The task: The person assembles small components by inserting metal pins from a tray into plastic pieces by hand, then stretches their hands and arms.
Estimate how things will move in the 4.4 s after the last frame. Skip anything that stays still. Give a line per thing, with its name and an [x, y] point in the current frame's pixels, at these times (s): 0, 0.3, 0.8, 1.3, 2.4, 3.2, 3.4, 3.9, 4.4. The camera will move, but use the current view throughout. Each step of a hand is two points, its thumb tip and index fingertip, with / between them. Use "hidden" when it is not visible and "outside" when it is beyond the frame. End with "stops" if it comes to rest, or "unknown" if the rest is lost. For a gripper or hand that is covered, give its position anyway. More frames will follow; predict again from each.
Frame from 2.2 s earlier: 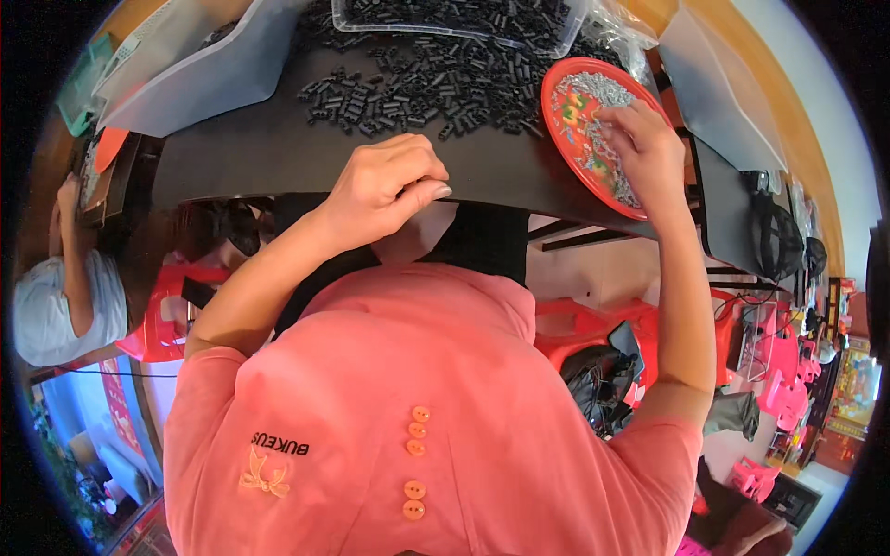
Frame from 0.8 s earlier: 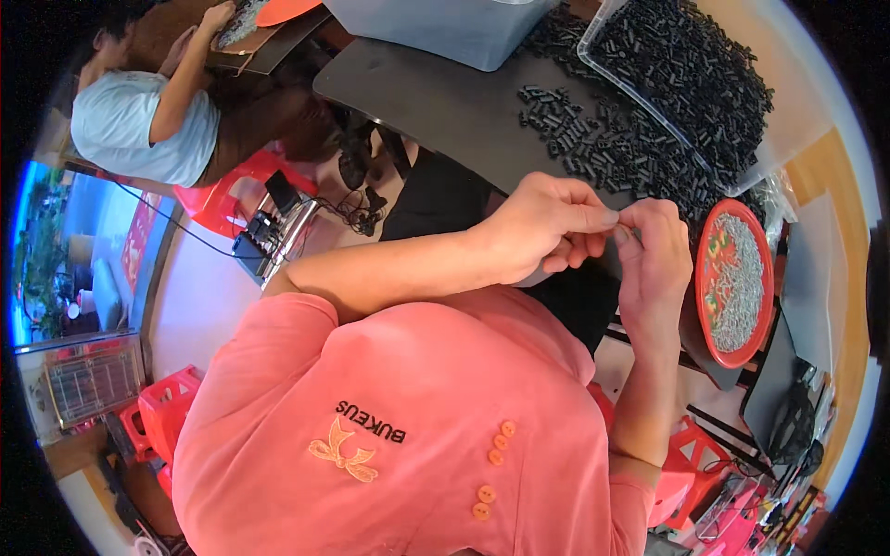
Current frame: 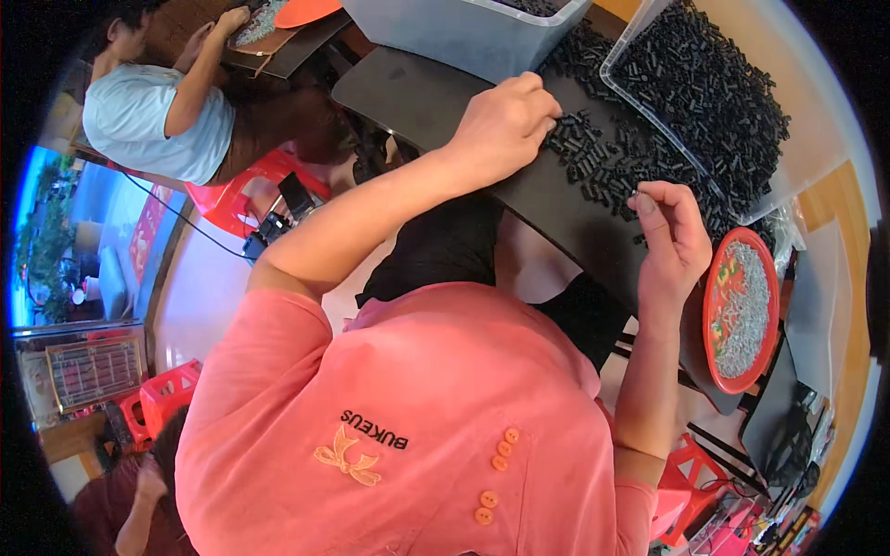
small black plastic piece: hidden hidden hidden [569, 147] [563, 150] [556, 140] [555, 140] [610, 161] [613, 166]
small silver metal pin: [636, 193] [627, 199] [631, 200] [630, 201] hidden hidden [603, 112] [618, 156] [621, 164]
left hand: [551, 119]/[553, 111] [541, 117]/[541, 109] [537, 114]/[537, 106] [563, 144]/[566, 144] [559, 148]/[564, 150] [549, 147]/[557, 147] [551, 146]/[556, 146] [605, 164]/[608, 163] [605, 171]/[605, 167]
right hand: [643, 199]/[645, 196] [635, 204]/[636, 202] [636, 207]/[638, 203] [635, 207]/[637, 204] [576, 164]/[567, 140] [597, 93]/[595, 87] [610, 111]/[602, 109] [627, 156]/[618, 149] [633, 166]/[622, 150]

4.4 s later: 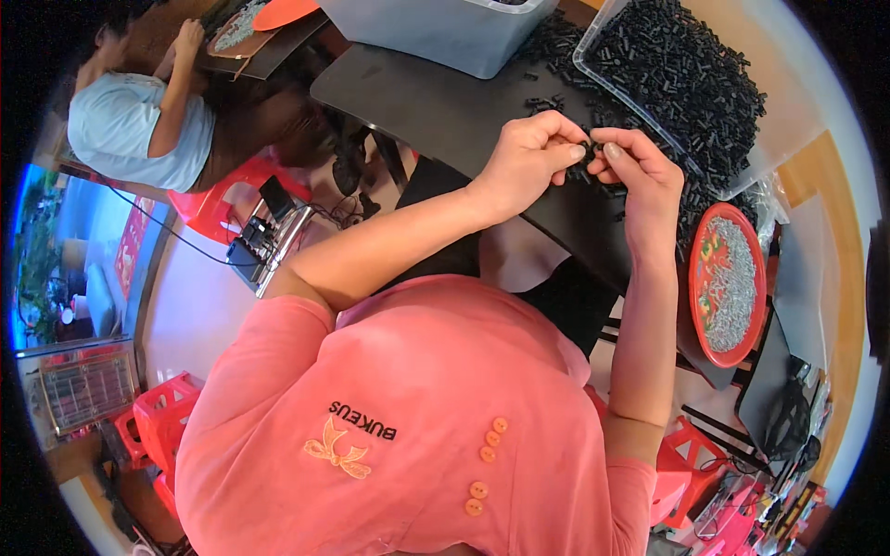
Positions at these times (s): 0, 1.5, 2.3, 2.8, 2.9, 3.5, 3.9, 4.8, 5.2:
small black plastic piece: hidden hidden hidden hidden hidden hidden hidden [586, 182] [586, 160]
left hand: [580, 152]/[580, 149] [574, 142]/[576, 143] [581, 176]/[570, 185] [534, 12]/[537, 3] [548, 61]/[552, 52] [527, 71]/[526, 66] [546, 69]/[544, 60] [580, 188]/[590, 180] [580, 162]/[591, 158]
right hand: [608, 146]/[596, 132] [576, 163]/[589, 130] [566, 188]/[583, 152] [727, 271]/[731, 264] [721, 269]/[725, 261] [721, 277]/[724, 271] [726, 282]/[728, 275] [721, 260]/[721, 255] [726, 268]/[726, 260]

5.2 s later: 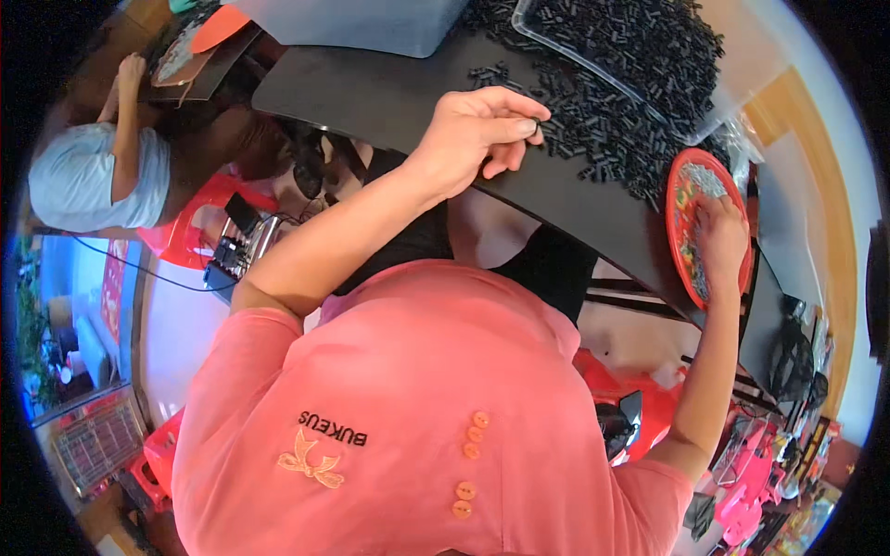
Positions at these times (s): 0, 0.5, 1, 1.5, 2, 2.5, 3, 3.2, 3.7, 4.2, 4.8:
small black plastic piece: [537, 122] [527, 125] [564, 120] [545, 107] [540, 103] [531, 140] [516, 120] [491, 108] [524, 143] [490, 130] [451, 118]
small silver metal pin: hidden hidden [575, 125] [551, 108] [548, 111] [536, 133] hidden hidden hidden hidden hidden
left hand: [530, 124]/[542, 119] [517, 119]/[526, 115] [554, 117]/[557, 117] [536, 102]/[542, 105] [524, 93]/[534, 96] [533, 145]/[538, 144] [512, 125]/[521, 126] [490, 112]/[498, 106] [519, 149]/[523, 140] [535, 199]/[548, 188] [445, 124]/[450, 108]
right hand: [704, 214]/[702, 207] [707, 202]/[709, 195] [583, 131]/[586, 126] [552, 113]/[553, 108] [553, 116]/[557, 102] [536, 138]/[544, 119] [564, 108]/[562, 106] [591, 102]/[594, 86] [567, 102]/[570, 79] [602, 187]/[619, 163] [592, 189]/[606, 161]

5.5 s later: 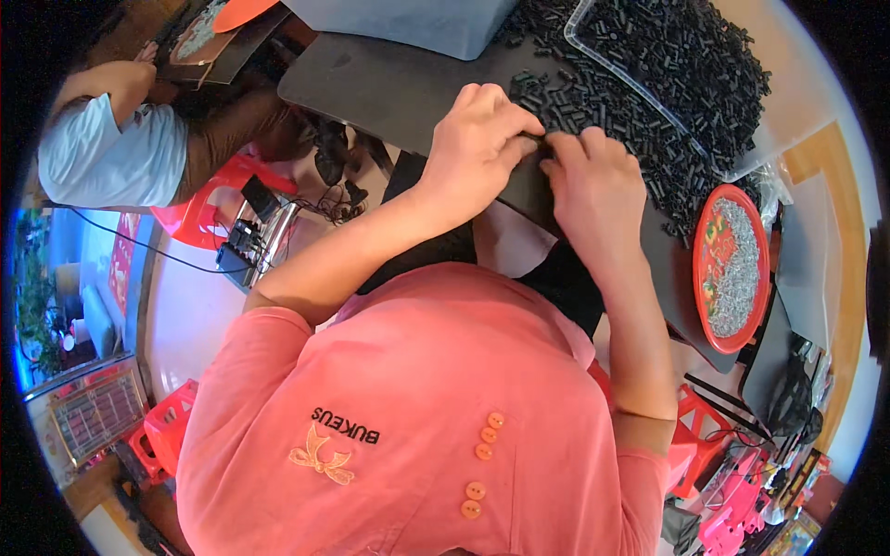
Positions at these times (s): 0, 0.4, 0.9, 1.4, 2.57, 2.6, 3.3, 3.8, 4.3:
small black plastic piece: [535, 138] [514, 112] [511, 119] hidden [501, 102] [502, 105] [523, 238] [526, 241] [534, 243]
small silver metal pin: hidden [563, 138] [563, 138] [503, 146] [544, 159] [546, 162] [555, 201] [552, 211] [555, 215]
left hand: [523, 141]/[532, 133] [506, 115]/[511, 106] [502, 125]/[513, 115] [442, 73]/[444, 63] [495, 112]/[498, 99] [495, 115]/[498, 101] [518, 244]/[523, 238] [518, 241]/[525, 241] [527, 242]/[533, 243]
right hand: [555, 163]/[560, 145] [615, 165]/[616, 153] [571, 145]/[576, 136] [513, 160]/[520, 147] [560, 170]/[556, 158] [564, 176]/[558, 163] [569, 212]/[564, 192] [562, 217]/[561, 204] [564, 222]/[566, 207]

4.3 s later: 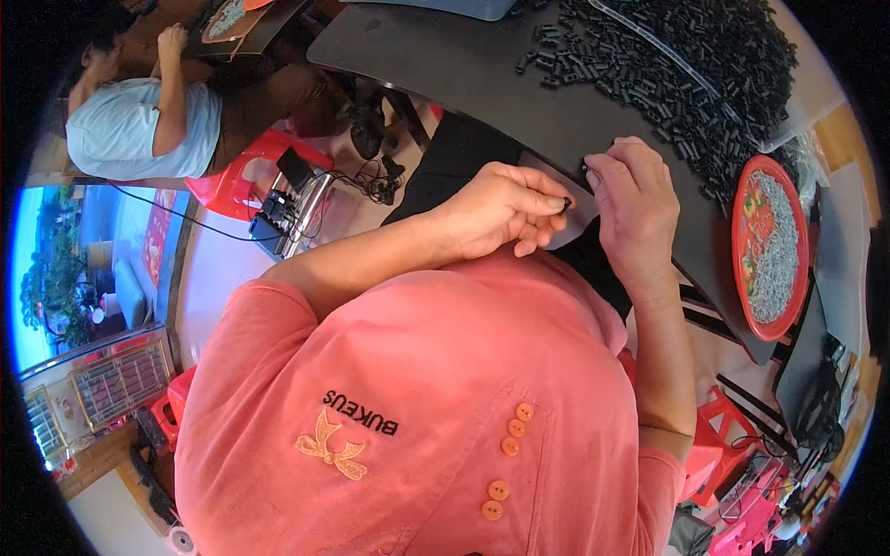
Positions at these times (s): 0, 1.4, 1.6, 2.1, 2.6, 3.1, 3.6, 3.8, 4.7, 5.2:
small black plastic piece: [566, 203] [579, 191] [581, 191] [581, 190] [585, 194] [582, 203] [586, 178] [597, 159] [658, 184] [643, 139]
small silver metal pin: [585, 168] [587, 181] [588, 183] [586, 185] [591, 192] [590, 206] hidden hidden hidden hidden
left hand: [558, 201]/[565, 204] [568, 190]/[577, 191] [570, 191]/[577, 190] [571, 188]/[578, 191] [573, 193]/[580, 192] [572, 198]/[579, 197] [573, 173]/[583, 176] [579, 151]/[591, 158] [651, 189]/[651, 189] [636, 134]/[643, 139]
right hand: [596, 180]/[597, 162] [601, 192]/[601, 174] [600, 194]/[599, 174] [601, 198]/[599, 175] [601, 198]/[601, 178] [599, 217]/[599, 199] [590, 186]/[604, 183] [601, 175]/[609, 169] [663, 204]/[673, 186] [708, 199]/[730, 172]

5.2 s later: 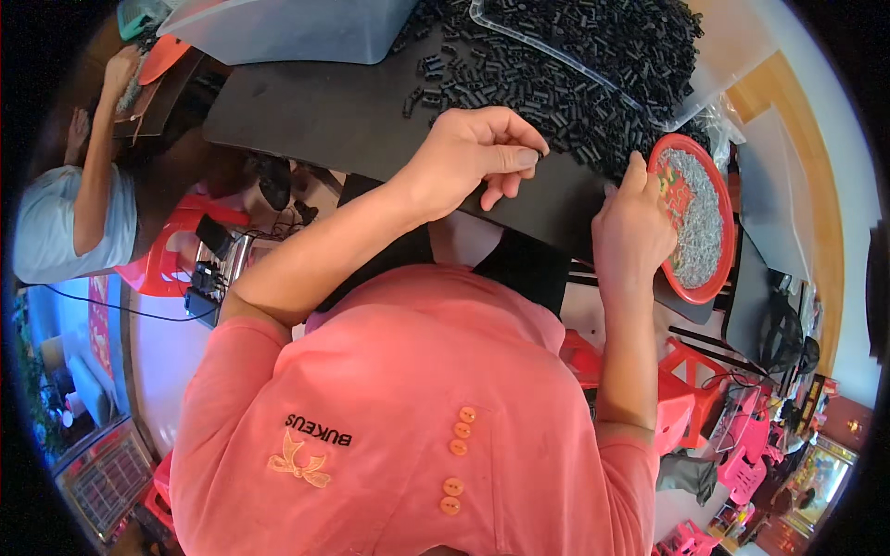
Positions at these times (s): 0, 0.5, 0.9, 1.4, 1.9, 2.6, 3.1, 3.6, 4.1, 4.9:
small black plastic piece: [540, 156] [542, 171] [542, 182] [554, 196] [548, 199] [547, 191] [541, 154] [537, 136] stops
small silver metal pin: hidden hidden hidden hidden hidden hidden [570, 125] [543, 128] [541, 125] hidden
left hand: [532, 154]/[540, 154] [537, 174]/[546, 174] [534, 185]/[545, 181] [543, 200]/[553, 191] [541, 206]/[549, 196] [540, 199]/[547, 188] [533, 163]/[540, 155] [534, 141]/[537, 136] stops
right hand: [617, 191]/[636, 159] [591, 137]/[601, 120] [597, 176]/[606, 167] [573, 171]/[576, 160] [577, 136]/[576, 127] [568, 137]/[563, 125] [577, 131]/[574, 118] [548, 134]/[546, 119] [548, 130]/[545, 116] [540, 137]/[543, 127]

